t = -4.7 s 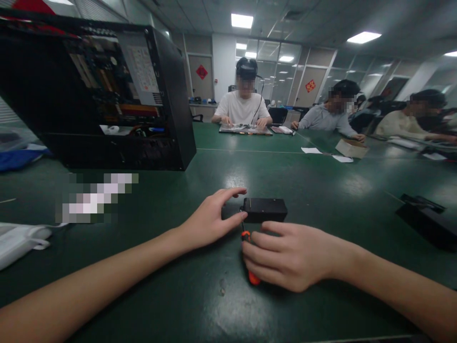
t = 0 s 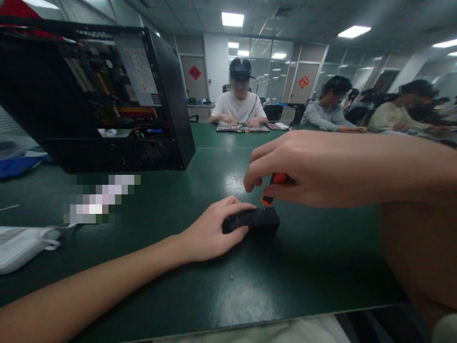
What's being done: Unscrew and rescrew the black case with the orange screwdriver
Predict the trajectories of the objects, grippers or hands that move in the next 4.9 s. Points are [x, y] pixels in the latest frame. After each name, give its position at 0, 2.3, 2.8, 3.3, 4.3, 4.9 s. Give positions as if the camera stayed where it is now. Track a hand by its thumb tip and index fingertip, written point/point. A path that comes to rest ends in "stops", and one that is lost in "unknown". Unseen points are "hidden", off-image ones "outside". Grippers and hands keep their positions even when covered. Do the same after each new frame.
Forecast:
orange and black screwdriver: [270, 193] [281, 178] [272, 181] [272, 180] [271, 178] [268, 183]
left hand: [246, 229]/[256, 211] [261, 228]/[265, 212] stops
right hand: [270, 186]/[260, 202] [291, 168]/[290, 180] [270, 178]/[266, 185] unknown

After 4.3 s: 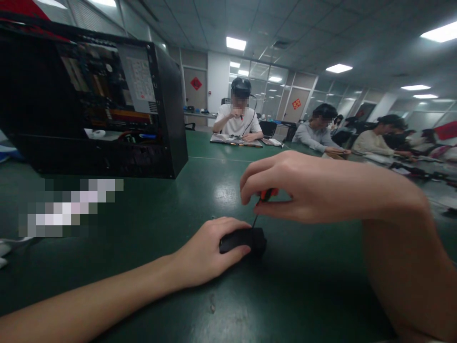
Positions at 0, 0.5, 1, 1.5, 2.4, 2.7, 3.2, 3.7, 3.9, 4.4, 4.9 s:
orange and black screwdriver: [263, 200] [260, 205] [259, 206] [265, 203] [293, 225] [301, 231] [297, 237] [299, 238] [299, 240] [297, 241] [284, 248]
black case with green circuit board: [244, 243] [245, 244] [244, 243] [244, 243] [235, 254] [239, 254] [236, 263] [235, 266] stops
flat black case lid: [243, 237] [243, 238] [243, 237] [243, 237] [235, 248] [239, 251] [236, 260] stops
left hand: [248, 250]/[254, 232] [248, 250]/[253, 231] [249, 250]/[253, 231] [249, 250]/[253, 232] [238, 262]/[248, 239] [251, 272]/[255, 243] [248, 283]/[257, 252] [247, 290]/[259, 257] stops
right hand: [261, 201]/[247, 212] [255, 196]/[243, 205] [260, 209]/[232, 217] [250, 211]/[233, 204] unknown

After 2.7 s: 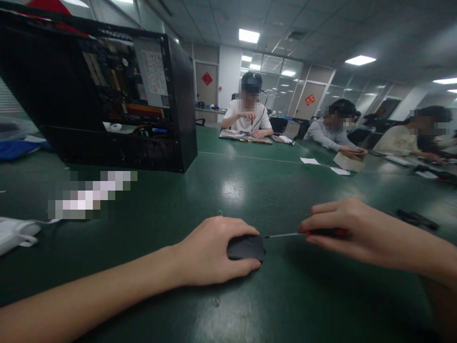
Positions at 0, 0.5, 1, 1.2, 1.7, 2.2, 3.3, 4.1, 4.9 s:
orange and black screwdriver: [311, 232] [307, 238] [309, 239] [309, 241] [307, 242] [293, 248] [282, 249] [279, 248] [269, 250]
black case with green circuit board: [246, 251] [243, 259] [241, 262] [241, 263] [242, 262] [242, 263] [243, 244] [243, 240] [240, 238]
flat black case lid: [246, 248] [243, 256] [241, 259] [241, 259] [242, 259] [242, 260] [243, 238] [243, 235] [240, 232]
left hand: [257, 269]/[262, 241] [254, 280]/[264, 250] [253, 287]/[266, 256] [253, 287]/[266, 255] [253, 286]/[266, 255] [252, 286]/[265, 255] [254, 255]/[253, 232] [246, 256]/[246, 230] [238, 250]/[245, 224]
right hand: [311, 239]/[300, 241] [307, 248]/[300, 248] [308, 249]/[302, 250] [309, 250]/[303, 252] [309, 251]/[302, 252] [285, 266]/[276, 260] [274, 261]/[269, 259] [275, 260]/[271, 259] [268, 261]/[267, 252]

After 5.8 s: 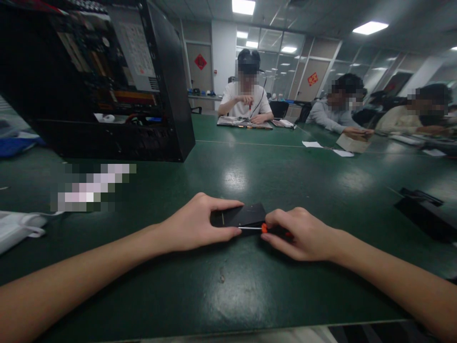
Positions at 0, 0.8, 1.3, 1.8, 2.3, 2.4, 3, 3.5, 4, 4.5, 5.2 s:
orange and black screwdriver: [268, 229] [277, 222] [275, 196] [269, 204] [266, 206] [269, 211] stops
black case with green circuit board: [240, 221] [240, 223] [240, 223] [240, 223] [240, 223] [240, 223] [253, 200] [376, 173] [376, 184] stops
flat black case lid: [240, 215] [238, 197] [230, 194] [232, 202] [233, 201] [233, 202] [232, 203] [231, 203] [235, 200] [250, 221] [385, 170]
left hand: [241, 232]/[245, 205] [237, 201]/[242, 201] [230, 190]/[232, 191] [225, 197]/[229, 199] [223, 199]/[224, 198] [224, 200]/[225, 199] [224, 199]/[227, 198] [228, 200]/[227, 200] [229, 195]/[230, 196] [239, 212]/[245, 209] [228, 206]/[243, 194]
right hand: [266, 239]/[267, 231] [277, 231]/[278, 226] [276, 204]/[276, 198] [272, 212]/[267, 208] [266, 214]/[261, 200] [261, 226]/[255, 198] [258, 212]/[251, 189] [368, 168]/[382, 171] [355, 159]/[359, 157] [249, 206]/[242, 237] [380, 172]/[388, 171]

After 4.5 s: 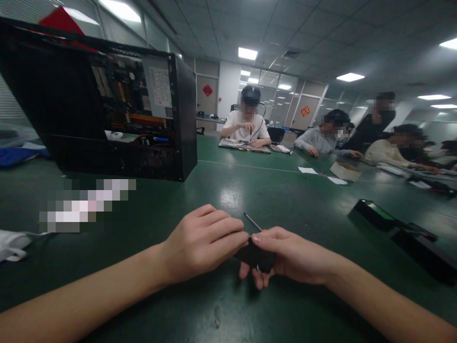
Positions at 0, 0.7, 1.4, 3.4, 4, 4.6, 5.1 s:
orange and black screwdriver: [261, 232] [261, 232] [261, 232] [261, 232] [261, 232] [268, 246] [295, 214]
flat black case lid: [255, 254] [380, 201] [375, 207] hidden [367, 212] [367, 212] hidden
black plastic case: [425, 255] [425, 255] [425, 255] [327, 239] [233, 269] [240, 274] [252, 272]
left hand: [241, 242]/[248, 239] [230, 233]/[244, 221] [229, 234]/[241, 227] [237, 255]/[250, 234] [249, 292]/[256, 250] [244, 285]/[257, 254] [267, 283]/[272, 257]
right hand: [251, 235]/[243, 271] [375, 203]/[383, 202] [368, 206]/[373, 204] [338, 236]/[323, 211] [263, 268]/[251, 250] [275, 256]/[270, 252] [306, 202]/[302, 196]

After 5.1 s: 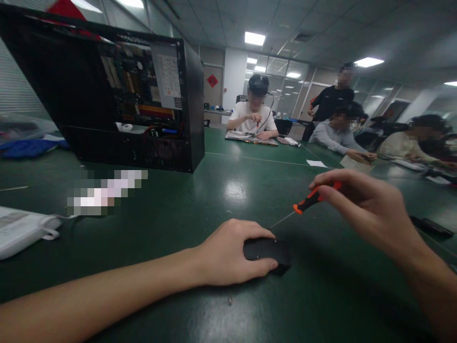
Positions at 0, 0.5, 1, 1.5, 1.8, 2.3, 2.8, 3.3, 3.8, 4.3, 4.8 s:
orange and black screwdriver: [307, 203] [310, 207] [294, 207] [297, 208] [294, 207] [288, 215] [285, 218] [282, 225] [284, 220] [309, 238] [336, 237]
black plastic case: [267, 254] [267, 255] [264, 254] [259, 254] [258, 255] [259, 250] [259, 251] [258, 251] [257, 251] [253, 255] [259, 253]
left hand: [276, 268]/[280, 244] [276, 267]/[283, 245] [270, 268]/[273, 246] [257, 267]/[263, 243] [255, 265]/[262, 242] [254, 265]/[262, 244] [254, 264]/[262, 244] [255, 263]/[262, 245] [253, 264]/[262, 245] [244, 266]/[260, 244] [271, 271]/[276, 247]
right hand: [318, 192]/[313, 186] [322, 192]/[310, 185] [295, 213]/[276, 198] [293, 210]/[285, 204] [295, 213]/[288, 207] [287, 220]/[283, 218] [282, 219]/[281, 220] [296, 239]/[269, 231] [288, 233]/[272, 226] [316, 247]/[307, 245] [338, 244]/[326, 243]

